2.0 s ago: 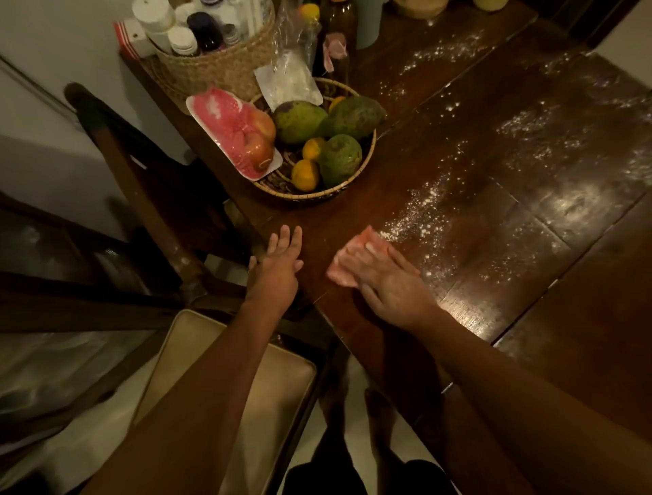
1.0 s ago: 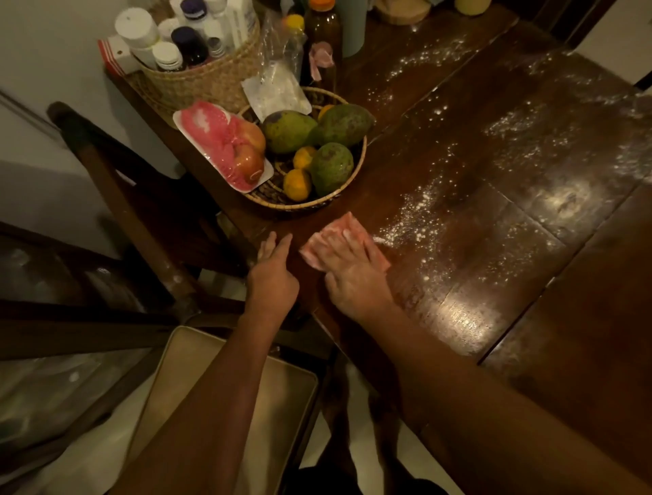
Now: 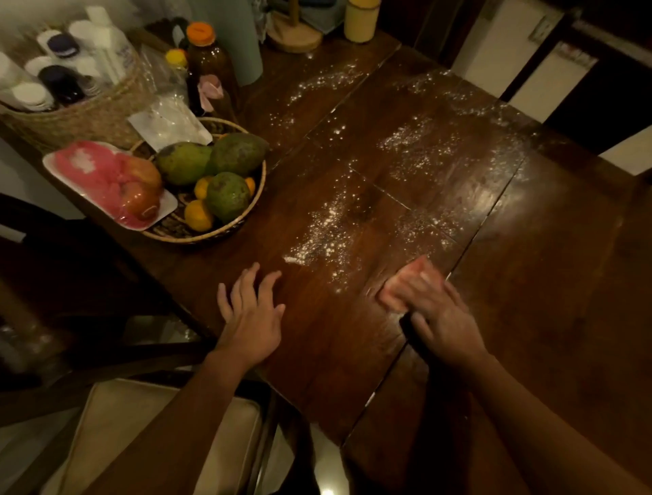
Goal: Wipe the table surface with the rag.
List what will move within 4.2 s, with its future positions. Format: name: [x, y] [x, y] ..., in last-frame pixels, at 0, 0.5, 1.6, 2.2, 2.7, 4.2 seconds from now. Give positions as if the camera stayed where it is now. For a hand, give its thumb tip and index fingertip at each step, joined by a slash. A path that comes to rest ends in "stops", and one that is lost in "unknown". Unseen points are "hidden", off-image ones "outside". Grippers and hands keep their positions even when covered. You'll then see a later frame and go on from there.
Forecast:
pink cleaning rag: [412, 285] [475, 250] [433, 226] [443, 231] [380, 164] [373, 217]
left hand: [281, 306]/[276, 271] [340, 328]/[351, 308] [340, 327]/[349, 310] [334, 322]/[346, 306] stops
right hand: [412, 308]/[397, 281] [464, 259]/[462, 232] [435, 234]/[415, 228] [439, 250]/[425, 226] [378, 174]/[366, 157] [371, 241]/[349, 228]

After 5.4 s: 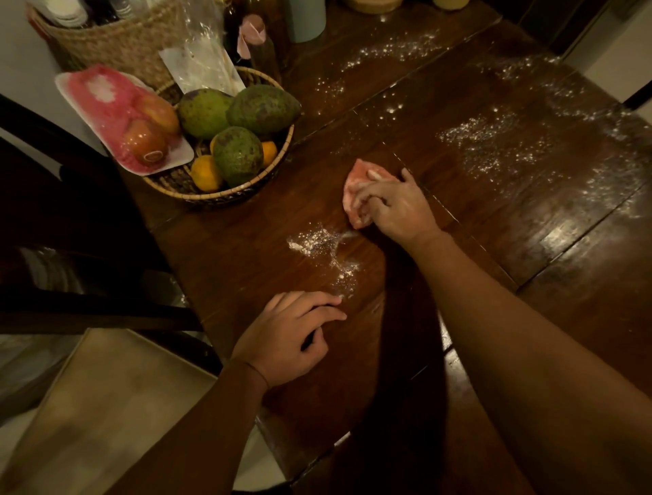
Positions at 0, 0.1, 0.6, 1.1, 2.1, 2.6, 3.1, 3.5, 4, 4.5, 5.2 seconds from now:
pink cleaning rag: [368, 193] [358, 186] [390, 229] [371, 271] [359, 266] [332, 213] [317, 242] [363, 287] [413, 379] outside outside
left hand: [319, 332]/[340, 316] [319, 332]/[340, 316] [320, 331]/[341, 315] [314, 325]/[333, 306] [261, 295]/[270, 271] [258, 293]/[269, 271] [252, 296]/[265, 281] [251, 295]/[266, 279] [259, 295]/[271, 279] [289, 332]/[291, 299] outside
right hand: [374, 202]/[352, 207] [349, 213]/[331, 193] [381, 258]/[358, 237] [375, 300]/[345, 280] [354, 293]/[333, 267] [323, 239]/[305, 206] [312, 275]/[290, 246] [346, 317]/[335, 280] [380, 392]/[378, 351] outside outside

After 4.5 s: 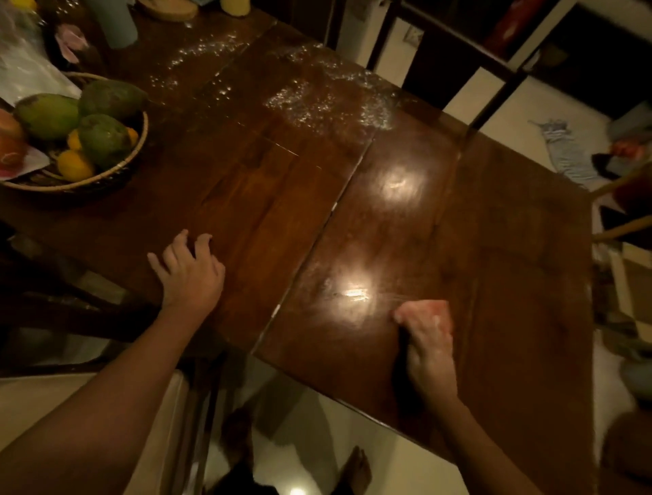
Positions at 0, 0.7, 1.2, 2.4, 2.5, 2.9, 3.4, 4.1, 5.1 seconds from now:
pink cleaning rag: [425, 318] [542, 408] [499, 333] [517, 178] [491, 165] [411, 161] [453, 139] [421, 145] [402, 88]
left hand: [210, 266]/[201, 244] [435, 355]/[416, 318] [434, 307]/[422, 279] [498, 270]/[488, 252] [487, 251]/[472, 236] [477, 233]/[458, 220] [467, 226]/[453, 224] [421, 134]/[407, 140] [413, 87]/[398, 81]
right hand: [414, 340]/[398, 311] [552, 435]/[528, 418] [514, 356]/[490, 345] [517, 194]/[501, 176] [492, 179]/[475, 163] [417, 178]/[394, 171] [462, 152]/[446, 145] [459, 63]/[449, 62] [430, 35]/[413, 39]

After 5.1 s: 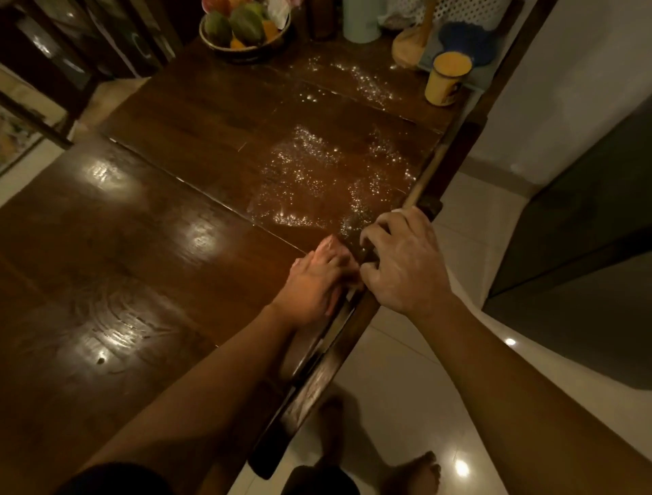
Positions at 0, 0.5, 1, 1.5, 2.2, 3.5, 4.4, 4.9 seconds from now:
pink cleaning rag: [332, 265] [312, 231] [294, 227] [329, 225] [365, 220] [382, 147] [375, 153] [361, 163]
left hand: [339, 286]/[355, 268] [320, 247]/[328, 216] [307, 249]/[316, 216] [336, 237]/[346, 212] [368, 236]/[384, 208] [374, 153]/[390, 158] [373, 172]/[394, 168] [363, 177]/[379, 162]
right hand: [366, 264]/[369, 244] [367, 262]/[377, 265] [364, 265]/[375, 269] [414, 165]/[407, 165] [434, 129]/[443, 136] [443, 119]/[447, 142] stops

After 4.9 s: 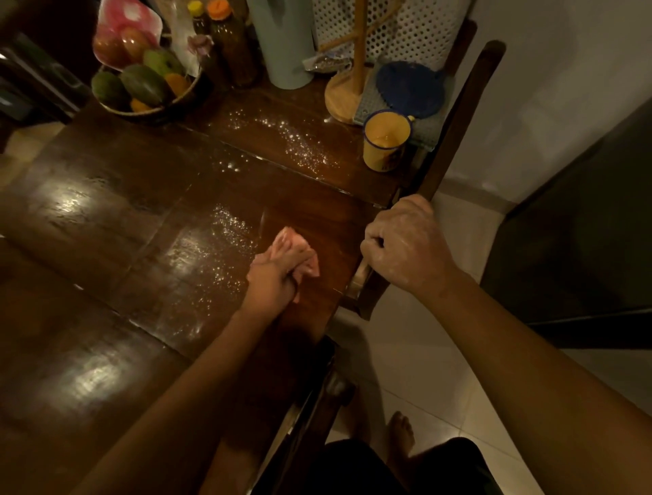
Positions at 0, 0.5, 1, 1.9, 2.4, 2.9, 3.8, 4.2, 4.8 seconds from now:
pink cleaning rag: [288, 257] [260, 290] [186, 353] [177, 349] [214, 339] [196, 202] [208, 212] [201, 259] [225, 230]
left hand: [292, 274]/[310, 253] [275, 300]/[277, 268] [200, 374]/[214, 348] [185, 376]/[196, 345] [234, 360]/[241, 333] [204, 210]/[205, 185] [217, 225]/[227, 204] [195, 279]/[219, 264] [228, 244]/[249, 234]
right hand: [369, 233]/[374, 252] [368, 246]/[381, 256] [355, 243]/[361, 251] [286, 268]/[287, 234] [288, 267]/[286, 234] stops

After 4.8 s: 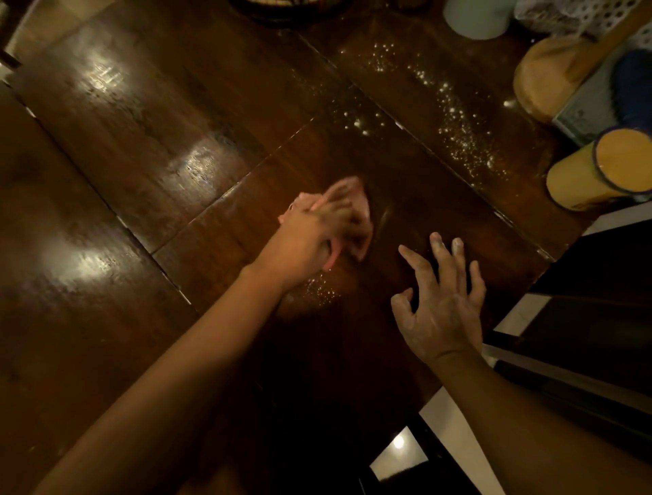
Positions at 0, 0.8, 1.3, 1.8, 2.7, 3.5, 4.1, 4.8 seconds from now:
pink cleaning rag: [336, 216] [332, 160] [244, 247] [348, 215] [347, 284] [469, 235] [411, 358] [254, 355]
left hand: [335, 238]/[364, 233] [347, 179]/[365, 157] [258, 266]/[266, 231] [365, 229]/[372, 200] [361, 298]/[373, 258] [491, 256]/[498, 215] [388, 403]/[449, 392] [283, 353]/[266, 313]
right hand: [407, 293]/[410, 247] [406, 292]/[407, 247] [406, 290]/[407, 245] [405, 290]/[416, 244] [433, 354]/[422, 298] outside [648, 272]/outside [629, 279]/[640, 291]

